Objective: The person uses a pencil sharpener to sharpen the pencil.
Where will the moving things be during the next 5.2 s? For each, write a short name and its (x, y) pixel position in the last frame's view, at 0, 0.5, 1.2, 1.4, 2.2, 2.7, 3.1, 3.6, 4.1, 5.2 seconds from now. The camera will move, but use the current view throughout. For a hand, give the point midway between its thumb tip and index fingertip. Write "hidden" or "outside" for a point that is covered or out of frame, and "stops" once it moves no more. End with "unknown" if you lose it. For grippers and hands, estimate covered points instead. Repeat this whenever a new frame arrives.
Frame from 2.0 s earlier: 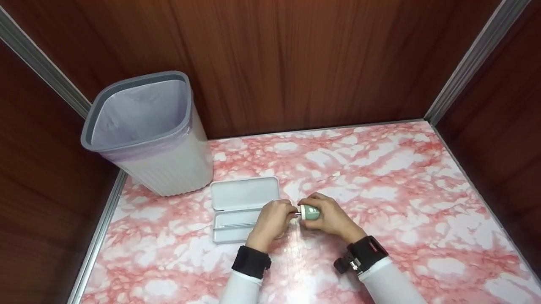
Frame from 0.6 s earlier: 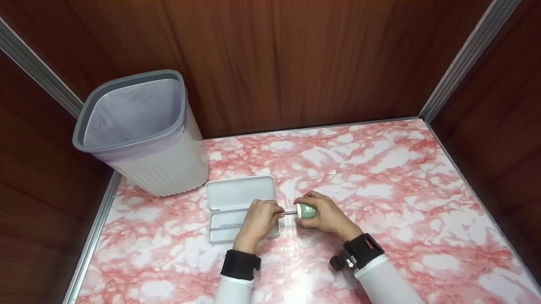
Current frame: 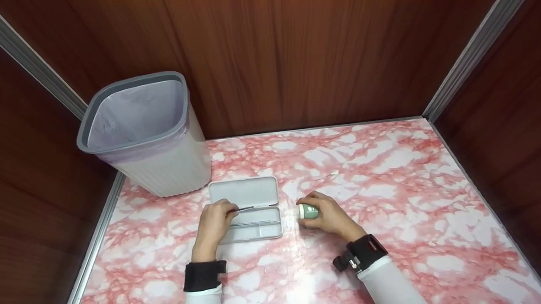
dark pencil: (238, 209) (250, 217) (245, 222) stops
left hand: (243, 209) (255, 214) (273, 213) (288, 213) (309, 211) (311, 211) (310, 211) (310, 211) (307, 211) (301, 211)
right hand: (302, 209) (302, 209) (303, 210) (310, 211) (313, 212) (314, 212) (315, 213) (314, 213) (314, 213) (321, 212)

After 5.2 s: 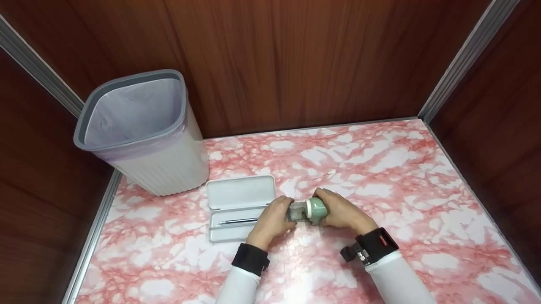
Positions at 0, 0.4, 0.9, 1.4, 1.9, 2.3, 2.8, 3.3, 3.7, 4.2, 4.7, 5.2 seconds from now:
translucent sharpener shavings drawer: (297, 212) (287, 198) (264, 171) (215, 133) (145, 101) (145, 109) (147, 103) (145, 100) (144, 102) (150, 105) (159, 103) (227, 135)
left hand: (299, 210) (288, 197) (263, 171) (217, 131) (147, 99) (142, 102) (157, 100) (160, 101) (161, 103) (163, 107) (164, 100) (228, 133)

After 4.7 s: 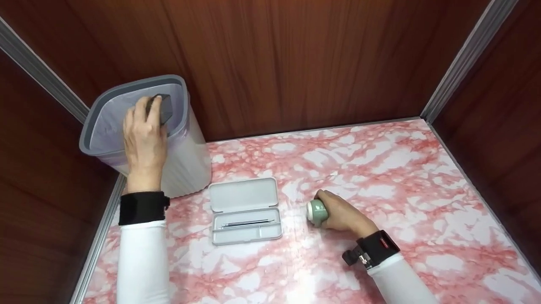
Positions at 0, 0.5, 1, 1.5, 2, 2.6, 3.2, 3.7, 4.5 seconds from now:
translucent sharpener shavings drawer: (161, 108) (228, 139) (280, 196) (293, 215) (299, 217) (300, 217) (303, 217) (303, 217) (310, 220)
left hand: (166, 106) (229, 137) (279, 192) (293, 215) (298, 218) (300, 218) (303, 216) (306, 217) (314, 208)

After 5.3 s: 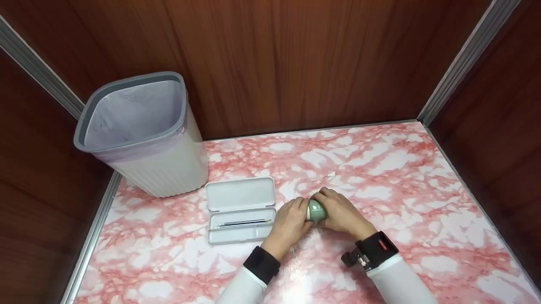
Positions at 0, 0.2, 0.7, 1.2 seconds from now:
green pencil sharpener: (316, 210) (314, 206) (307, 194) (305, 190)
left hand: (315, 208) (312, 203) (303, 190) (302, 186)
right hand: (318, 210) (315, 204) (307, 193) (308, 187)

